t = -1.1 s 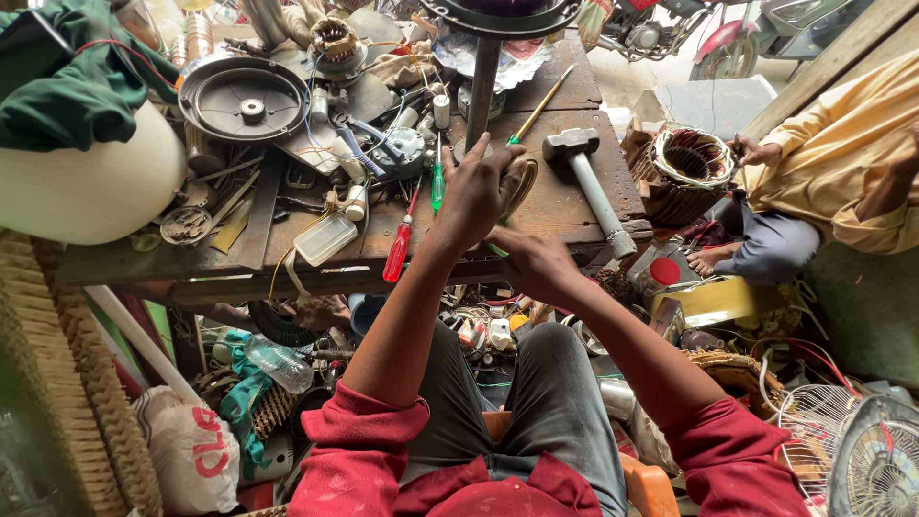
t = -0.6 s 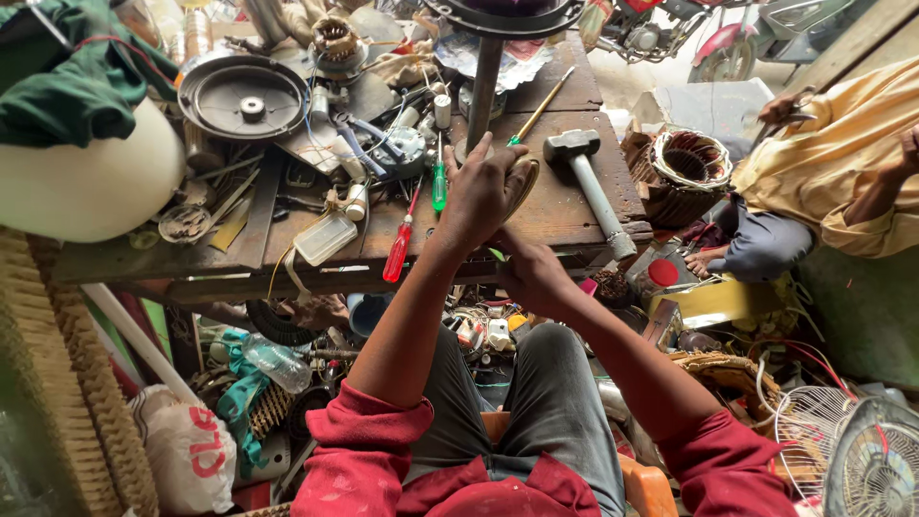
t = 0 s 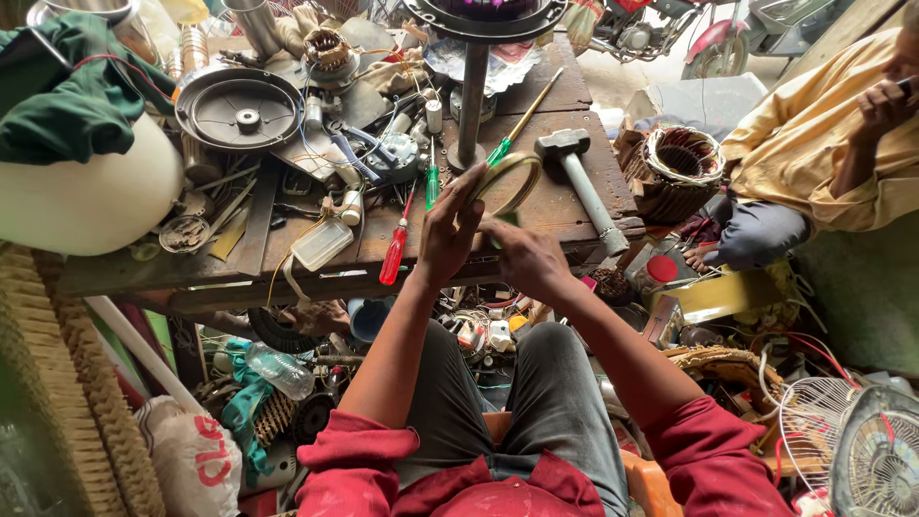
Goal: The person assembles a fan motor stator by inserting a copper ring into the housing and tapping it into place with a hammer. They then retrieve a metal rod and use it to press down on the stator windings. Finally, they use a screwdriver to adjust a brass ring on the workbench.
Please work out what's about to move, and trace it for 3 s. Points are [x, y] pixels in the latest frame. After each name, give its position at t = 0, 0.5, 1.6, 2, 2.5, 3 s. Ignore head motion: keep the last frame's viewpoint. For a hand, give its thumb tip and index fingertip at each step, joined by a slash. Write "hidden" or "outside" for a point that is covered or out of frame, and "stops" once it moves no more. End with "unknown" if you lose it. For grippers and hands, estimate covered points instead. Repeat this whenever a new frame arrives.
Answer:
left hand: [485, 201]/[484, 162] [499, 186]/[500, 159] [507, 181]/[506, 160] stops
right hand: [506, 247]/[479, 228] [492, 264]/[472, 241] [488, 274]/[465, 249] [484, 266]/[465, 242] [505, 264]/[482, 248] [487, 265]/[471, 248]

